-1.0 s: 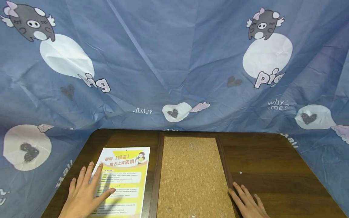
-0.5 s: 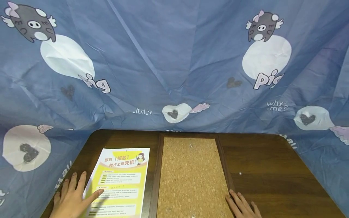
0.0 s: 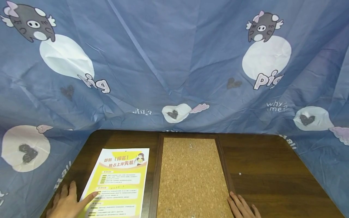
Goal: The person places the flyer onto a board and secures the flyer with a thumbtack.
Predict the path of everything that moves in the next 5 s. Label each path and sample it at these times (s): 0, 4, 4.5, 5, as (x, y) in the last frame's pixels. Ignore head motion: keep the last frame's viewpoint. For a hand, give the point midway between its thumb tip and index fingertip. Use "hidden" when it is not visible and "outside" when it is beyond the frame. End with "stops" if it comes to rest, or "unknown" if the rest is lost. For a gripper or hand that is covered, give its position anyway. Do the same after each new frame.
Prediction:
yellow and white flyer: (118, 185) hidden (124, 166) (141, 166)

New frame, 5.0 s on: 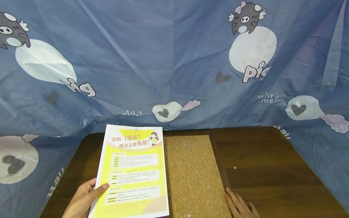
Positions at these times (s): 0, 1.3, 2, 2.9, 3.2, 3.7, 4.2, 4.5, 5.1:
yellow and white flyer: (132, 168) (152, 164) (159, 163) (168, 162) (170, 162) (175, 163) (179, 163) (181, 163) (185, 168)
left hand: (113, 177) (133, 172) (139, 169) (148, 167) (151, 167) (155, 167) (159, 168) (161, 169) (165, 172)

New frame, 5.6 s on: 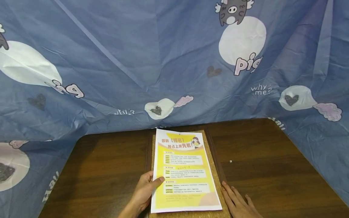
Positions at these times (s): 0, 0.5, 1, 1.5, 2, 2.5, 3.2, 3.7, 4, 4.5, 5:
left hand: (164, 172) (166, 173) (167, 174) (167, 175) (162, 176) (153, 173) (141, 176) (144, 183) (146, 190) (148, 195) (148, 194)

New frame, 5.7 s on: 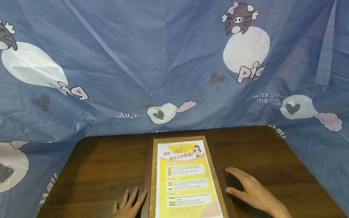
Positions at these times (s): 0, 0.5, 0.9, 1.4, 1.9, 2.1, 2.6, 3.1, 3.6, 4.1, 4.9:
small metal thumbtack: (232, 168) (232, 168) (232, 168) (232, 168) (232, 168) (232, 168) (232, 168) (231, 168) (231, 168) (230, 164) (209, 149)
right hand: (221, 175) (223, 162) (223, 162) (224, 163) (224, 165) (225, 164) (226, 165) (226, 166) (226, 166) (225, 162) (206, 148)

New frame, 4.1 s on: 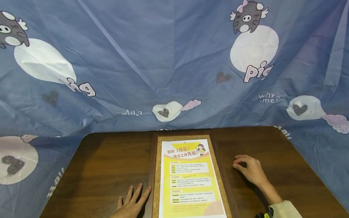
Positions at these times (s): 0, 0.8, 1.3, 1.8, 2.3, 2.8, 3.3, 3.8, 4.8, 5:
small metal thumbtack: (234, 163) (214, 148) (204, 145) (195, 143) (190, 142) (186, 139) (186, 140) (187, 141) stops
right hand: (229, 161) (210, 147) (201, 144) (192, 142) (187, 140) (183, 137) (183, 138) (184, 140) stops

